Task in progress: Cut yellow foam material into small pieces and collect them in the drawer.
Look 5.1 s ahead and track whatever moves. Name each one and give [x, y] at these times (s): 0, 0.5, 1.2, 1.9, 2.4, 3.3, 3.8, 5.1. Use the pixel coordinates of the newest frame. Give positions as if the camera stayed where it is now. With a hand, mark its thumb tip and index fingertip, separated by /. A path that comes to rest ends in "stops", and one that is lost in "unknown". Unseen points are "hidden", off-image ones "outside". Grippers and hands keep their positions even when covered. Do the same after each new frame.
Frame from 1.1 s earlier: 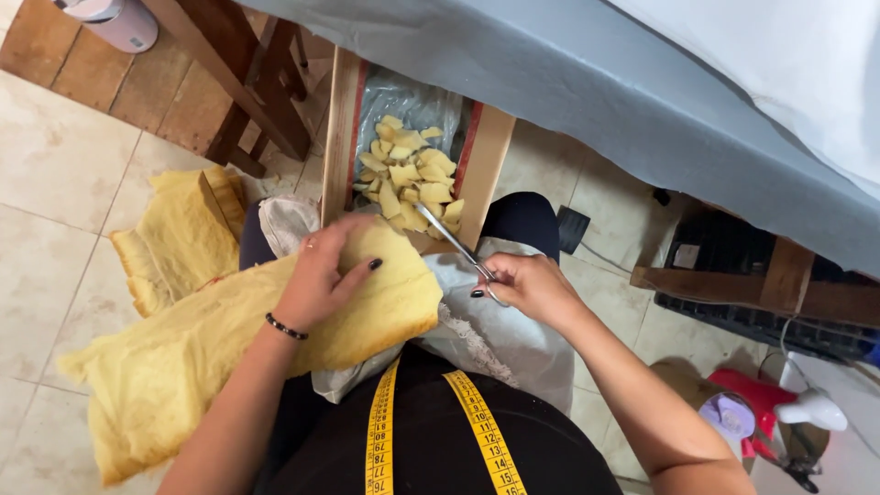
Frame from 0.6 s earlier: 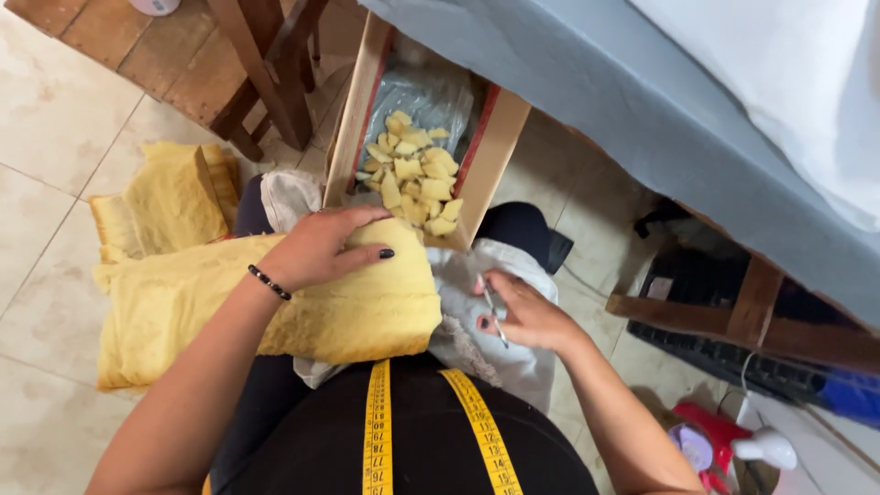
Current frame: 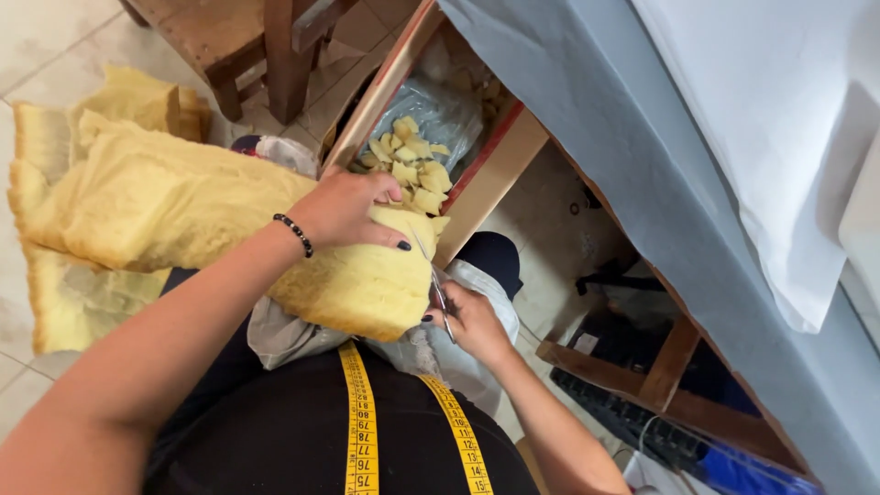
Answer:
large yellow foam sheet: [234, 220] [208, 212] [198, 213] [210, 211] [217, 212] [220, 214] [220, 214] [239, 220]
metal scissors: [436, 282] [435, 286] [434, 273] [428, 261] [437, 267] [490, 298] [445, 266] [461, 278]
left hand: [402, 248]/[398, 199] [410, 240]/[412, 226] [406, 240]/[410, 228] [405, 250]/[411, 241] [433, 243]/[428, 229] [416, 222]/[417, 223] [432, 225]/[431, 219] [281, 231]/[277, 163]
right hand: [424, 314]/[436, 306] [419, 303]/[426, 300] [419, 304]/[430, 312] [413, 293]/[420, 283] [420, 290]/[447, 290] [471, 323]/[479, 330] [429, 294]/[440, 289] [444, 296]/[435, 291]

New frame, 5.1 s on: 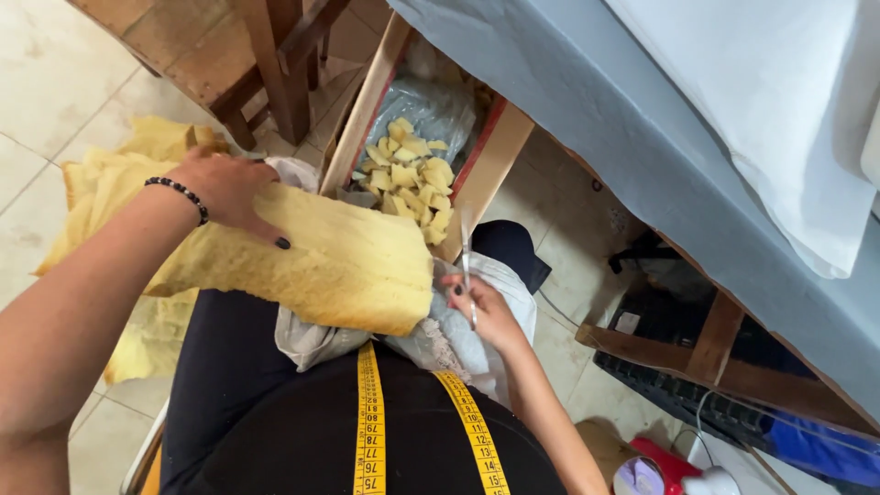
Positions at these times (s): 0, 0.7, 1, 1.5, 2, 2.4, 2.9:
large yellow foam sheet: [247, 241] outside [194, 131] [212, 187] [280, 242] [275, 242] [250, 236]
metal scissors: [466, 268] [457, 253] [477, 228] [439, 275] [441, 278] [440, 265] [424, 246]
left hand: [286, 246]/[276, 182] outside [232, 224]/[257, 209] [242, 246]/[236, 223] [249, 307]/[257, 341] [421, 253]/[390, 237] [398, 235]/[394, 228]
right hand: [450, 288]/[443, 285] [441, 291]/[418, 250] [448, 255]/[443, 257] [422, 288]/[419, 289] [428, 294]/[441, 310] [434, 298]/[448, 307] [424, 278]/[443, 276]

